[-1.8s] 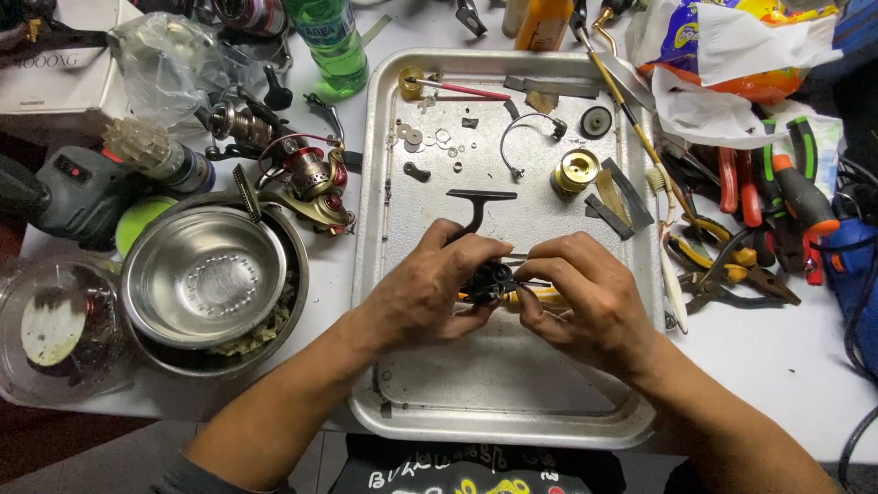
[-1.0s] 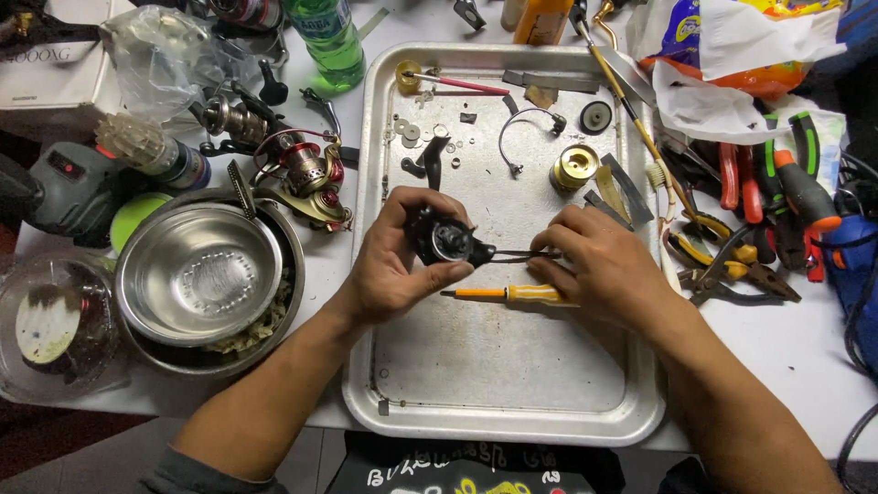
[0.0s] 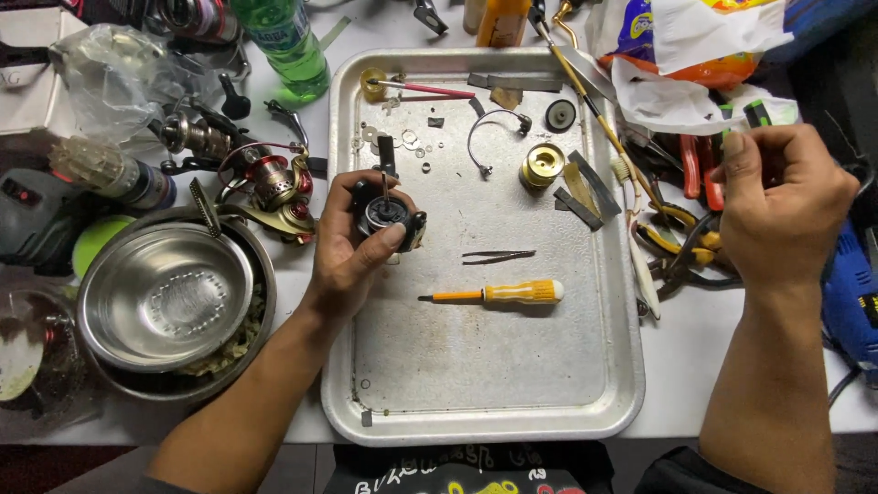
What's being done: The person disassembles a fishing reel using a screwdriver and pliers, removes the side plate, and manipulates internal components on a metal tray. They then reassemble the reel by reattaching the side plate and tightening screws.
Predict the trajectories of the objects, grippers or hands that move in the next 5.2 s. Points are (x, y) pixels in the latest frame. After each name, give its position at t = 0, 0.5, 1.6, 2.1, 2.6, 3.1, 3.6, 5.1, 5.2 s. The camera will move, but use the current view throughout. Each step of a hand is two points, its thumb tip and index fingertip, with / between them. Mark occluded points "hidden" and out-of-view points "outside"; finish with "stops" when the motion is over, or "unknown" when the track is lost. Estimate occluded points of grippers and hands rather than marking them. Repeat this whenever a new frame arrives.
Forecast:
black fishing reel body: (387, 215) (370, 195) (372, 206) (374, 209) (379, 209) (377, 211) (381, 209) stops
white and pink toothbrush: (634, 195) (634, 195) (634, 195) (622, 214) (644, 36) (610, 57) hidden (828, 154) (828, 154)
white tapered plastic tool: (645, 274) (645, 274) (645, 274) (642, 289) (625, 176) (613, 90) (661, 36) (784, 244) (784, 244)
left hand: (398, 232)/(385, 186) (385, 205)/(365, 170) (390, 222)/(374, 175) (392, 226)/(376, 180) (397, 229)/(381, 181) (395, 229)/(380, 183) (400, 227)/(384, 180) stops
right hand: (732, 129)/(740, 142) (713, 147)/(716, 147) (659, 179)/(640, 180) (631, 264)/(642, 267) (652, 90)/(657, 92) (622, 103)/(653, 99) outside/(671, 4) (737, 175)/(762, 176) (665, 229)/(661, 229)

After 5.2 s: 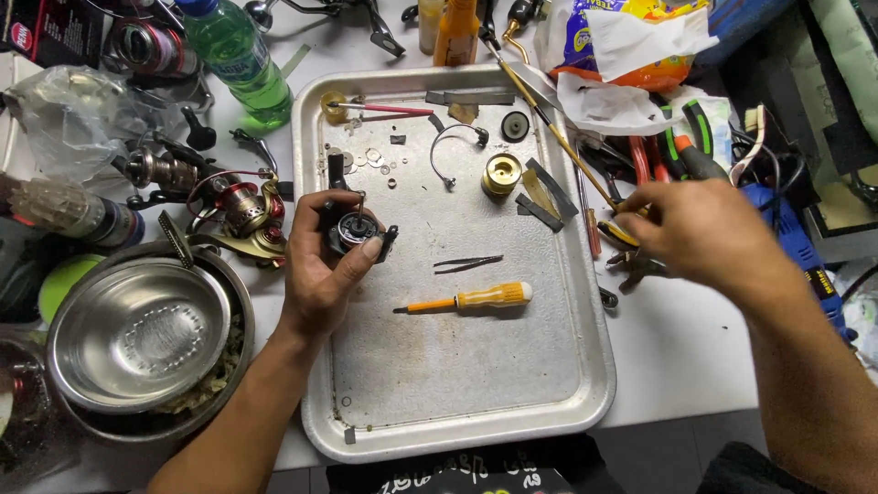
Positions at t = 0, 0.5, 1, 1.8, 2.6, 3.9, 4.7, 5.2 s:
black fishing reel body: (355, 229) (356, 228) (357, 229) (356, 231) (357, 233) (377, 243) (380, 247) (367, 239)
red-handled screwdriver: (590, 222) (590, 222) (590, 222) (590, 222) (580, 208) (510, 222) (443, 250) (413, 254)
left hand: (376, 244)/(357, 201) (376, 245)/(357, 199) (376, 245)/(357, 201) (373, 246)/(355, 204) (375, 251)/(359, 207) (401, 262)/(374, 220) (412, 261)/(380, 224) (399, 246)/(365, 218)
right hand: (622, 224)/(619, 224) (590, 242)/(607, 229) (631, 214)/(638, 212) (596, 215)/(603, 214) (597, 225)/(621, 236) (622, 246)/(605, 191) (534, 279)/(524, 256) (502, 287)/(489, 264)

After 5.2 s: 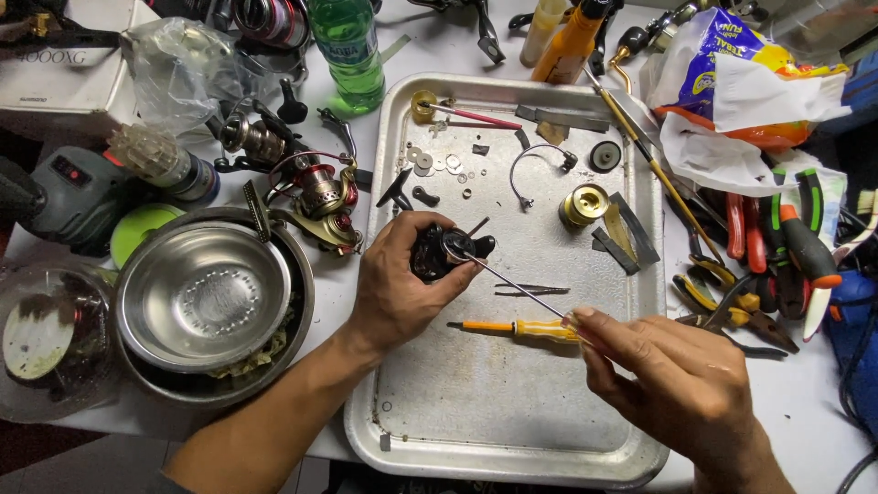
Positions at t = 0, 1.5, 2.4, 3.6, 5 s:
black fishing reel body: (444, 251) (458, 309) (456, 303) (501, 327) (476, 325)
red-handled screwdriver: (556, 313) (603, 299) (588, 272) (543, 331) (619, 306)
left hand: (475, 266)/(446, 230) (446, 326)/(477, 296) (449, 321)/(477, 288) (506, 349)/(537, 288) (501, 356)/(522, 276)
right hand: (585, 336)/(580, 311) (637, 305)/(624, 290) (634, 264)/(609, 255) (519, 343)/(526, 317) (599, 306)/(579, 297)

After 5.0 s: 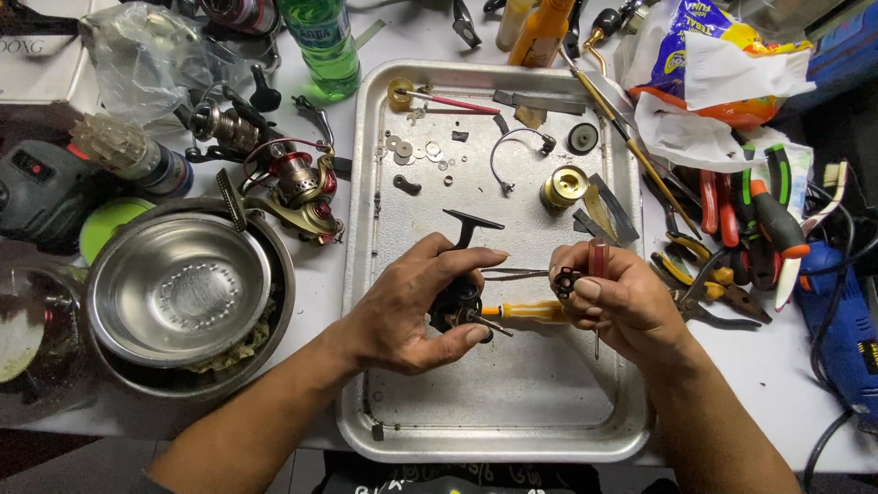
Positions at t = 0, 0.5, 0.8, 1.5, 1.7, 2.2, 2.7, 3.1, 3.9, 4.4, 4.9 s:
black fishing reel body: (457, 303) (460, 327) (465, 323) (408, 253) (381, 238) (425, 264) (473, 293) (473, 295) (471, 295) (474, 297) (466, 288)
red-handled screwdriver: (597, 281) (571, 292) (575, 292) (553, 240) (485, 199) (536, 209) (532, 303) (526, 306) (523, 307) (526, 310) (536, 298)
small black retainer ring: (565, 283) (528, 311) (529, 303) (510, 255) (462, 219) (449, 218) (434, 216) stops
left hand: (482, 333)/(500, 252) (502, 349)/(537, 286) (504, 344)/(539, 278) (381, 238)/(416, 182) (323, 210)/(366, 159) (442, 298)/(437, 204) (496, 315)/(506, 243) (491, 313)/(504, 240) (491, 313)/(506, 235) (491, 316)/(506, 235) (489, 308)/(499, 226)
right hand: (577, 282)/(559, 274) (536, 299)/(531, 302) (535, 300)/(531, 303) (518, 255)/(520, 251) (471, 218)/(484, 215) (508, 223)/(509, 224) (502, 304)/(501, 285) (495, 302)/(495, 288) (503, 298)/(496, 289) (497, 299)/(496, 293) (517, 290)/(511, 287)

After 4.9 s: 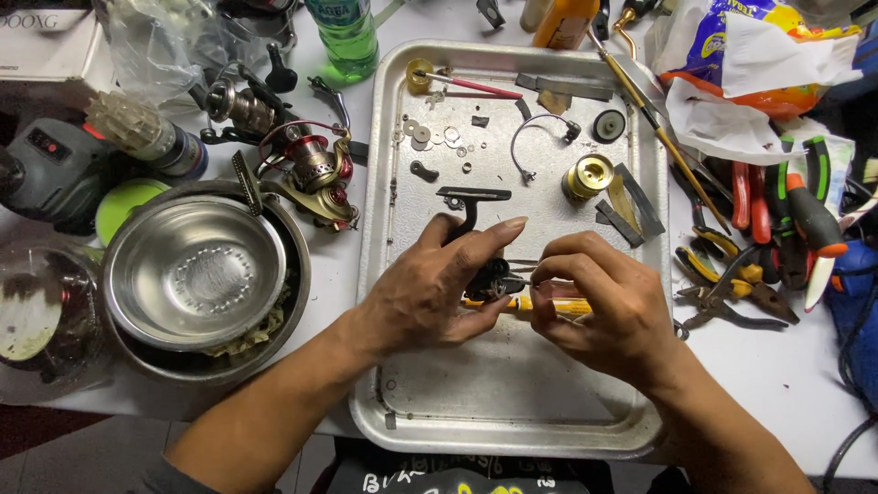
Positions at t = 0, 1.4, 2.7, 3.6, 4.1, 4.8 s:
black fishing reel body: (487, 279) (399, 216) (478, 271) (513, 272) (513, 269) (479, 250)
red-handled screwdriver: (560, 291) (463, 194) (560, 239) (572, 248) stops
left hand: (510, 300)/(526, 215) (424, 235)/(365, 134) (496, 306)/(485, 209) (507, 308)/(512, 212) (507, 321)/(507, 210) (495, 281)/(491, 228)
right hand: (539, 282)/(534, 278) (479, 206)/(463, 192) (560, 241)/(561, 225) (539, 320)/(547, 220) (542, 327)/(554, 223) (556, 278)/(557, 240)

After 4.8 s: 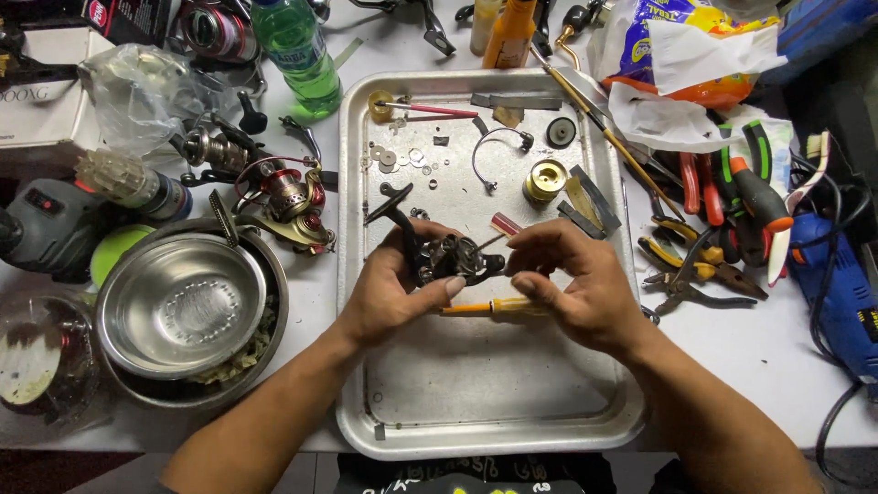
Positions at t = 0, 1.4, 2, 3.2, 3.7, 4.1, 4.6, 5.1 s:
black fishing reel body: (442, 259) (407, 225) (386, 208) (419, 251) (405, 269) (410, 272) (411, 275) (412, 282)
crumpled white tissue: (664, 119) (697, 246) (750, 351) stops
metal ring wrench: hidden (635, 260) (635, 260) (666, 289) (572, 226) (576, 253) (552, 271) (539, 273)
left hand: (459, 286)/(451, 238) (423, 244)/(410, 210) (404, 220)/(380, 190) (414, 277)/(421, 213) (382, 294)/(415, 244) (389, 294)/(417, 248) (389, 296)/(422, 252) (389, 304)/(424, 260)
right hand: (509, 277)/(510, 243) (712, 244)/(720, 228) (662, 236)/(675, 238) (653, 283)/(670, 307) (553, 232)/(536, 206) (560, 264)/(545, 233) (535, 283)/(525, 255) (510, 284)/(497, 261)

